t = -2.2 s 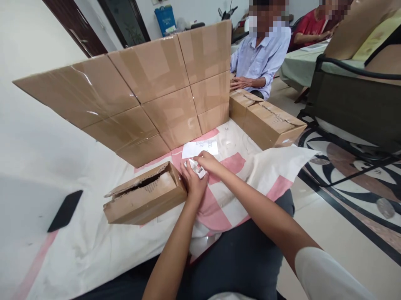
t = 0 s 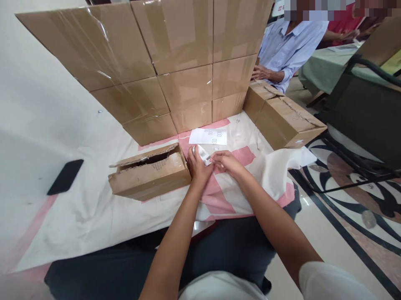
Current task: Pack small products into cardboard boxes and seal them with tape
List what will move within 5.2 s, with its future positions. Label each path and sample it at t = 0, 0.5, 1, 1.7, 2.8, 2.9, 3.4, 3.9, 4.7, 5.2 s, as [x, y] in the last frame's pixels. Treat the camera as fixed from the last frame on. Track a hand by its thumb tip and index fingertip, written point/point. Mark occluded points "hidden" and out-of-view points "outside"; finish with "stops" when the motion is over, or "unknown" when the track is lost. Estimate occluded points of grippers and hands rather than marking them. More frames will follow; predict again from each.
left hand: [211, 161]/[197, 144] [212, 161]/[199, 145] [210, 160]/[198, 145] [207, 159]/[208, 158] [204, 160]/[203, 157] [203, 160]/[201, 157] [200, 159]/[199, 155] [207, 161]/[208, 158] [195, 196]/[199, 188] [88, 170]/[109, 168]
right hand: [213, 161]/[211, 162] [213, 163]/[213, 166] [215, 165]/[212, 168] [209, 161]/[210, 168] [208, 162]/[208, 162] [213, 162]/[214, 154] [274, 184]/[273, 182] [257, 182]/[260, 179] [187, 163]/[181, 138] [177, 157]/[166, 155]

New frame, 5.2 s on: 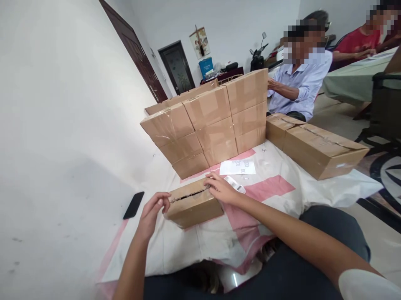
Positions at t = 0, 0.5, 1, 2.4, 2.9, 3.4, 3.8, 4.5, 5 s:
left hand: [162, 198]/[170, 197] [182, 194]/[184, 186] [171, 196]/[170, 181] [174, 207]/[168, 183] [175, 209]/[171, 185] [175, 208]/[173, 182] [174, 200]/[178, 183] [179, 191]/[183, 185] [177, 189]/[177, 191]

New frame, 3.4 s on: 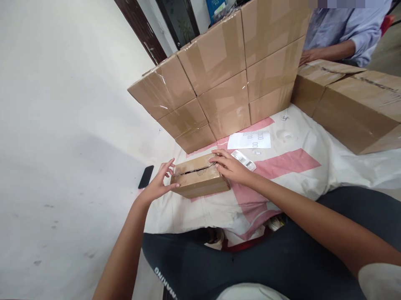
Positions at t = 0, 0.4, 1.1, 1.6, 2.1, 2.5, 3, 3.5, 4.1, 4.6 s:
white label sheet: [249, 141] [249, 141] [249, 141] [249, 141] [249, 141] [246, 141] [246, 139] [235, 152] [245, 159] [245, 155]
left hand: [178, 184]/[175, 159] [177, 176]/[181, 159] [181, 168]/[186, 161] [181, 165]/[181, 166] [249, 197]/[252, 195] [269, 179]/[274, 178] [259, 175]/[265, 173] [251, 165]/[245, 159] [245, 165]/[248, 159] [241, 165]/[244, 165]
right hand: [217, 165]/[208, 163] [217, 165]/[209, 163] [217, 166]/[209, 164] [216, 166]/[209, 161] [250, 153]/[250, 157] [264, 145]/[265, 139] [260, 143]/[262, 135] [254, 159]/[253, 164] [252, 164]/[251, 168] [252, 161]/[254, 167]

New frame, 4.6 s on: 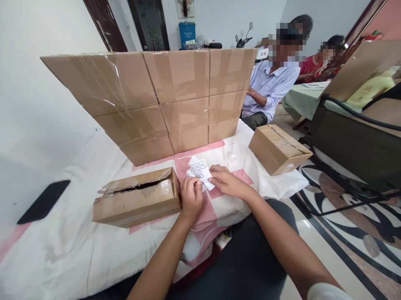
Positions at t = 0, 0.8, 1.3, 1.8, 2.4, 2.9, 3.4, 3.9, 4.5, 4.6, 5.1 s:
small cardboard box with worn flaps: [138, 199] [138, 199] [138, 199] [138, 199] [145, 198] [147, 201] stops
white label sheet: [202, 172] [208, 155] stops
small white sticker: hidden hidden [206, 183] [208, 187] [188, 192] [183, 195] [182, 198] [181, 196] [182, 200] stops
left hand: [198, 182]/[201, 183] [201, 184]/[204, 186] [203, 184]/[206, 184] [205, 188]/[208, 185] [144, 175]/[137, 167] [155, 187]/[153, 176] [156, 187]/[153, 177] [158, 189]/[159, 176] stops
right hand: [208, 179]/[209, 185] [223, 159]/[226, 148] [207, 176]/[204, 179] [209, 184]/[208, 187] [186, 191]/[189, 193] [180, 195]/[184, 195] [179, 200]/[184, 199] [177, 199]/[190, 197] [178, 203]/[187, 201] [178, 201]/[187, 201] [178, 214]/[181, 190]

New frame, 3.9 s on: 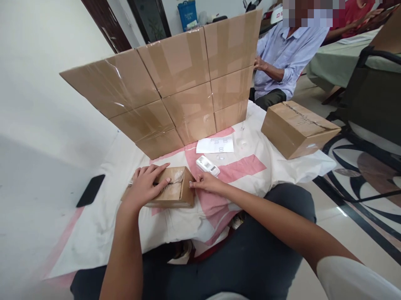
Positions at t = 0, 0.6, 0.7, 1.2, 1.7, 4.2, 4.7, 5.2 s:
small cardboard box with worn flaps: [163, 188] [163, 189] [163, 190] [162, 192] [164, 200] [278, 121] [276, 121] [272, 115]
left hand: [169, 178]/[169, 166] [169, 178]/[170, 167] [169, 178]/[170, 167] [170, 179]/[171, 168] [172, 183]/[175, 173] unknown
right hand: [187, 187]/[200, 184] [188, 190]/[197, 189] [188, 188]/[197, 188] [188, 199]/[192, 178] [188, 207]/[191, 192] [275, 145]/[309, 128] [274, 144]/[299, 129] [260, 144]/[258, 146]

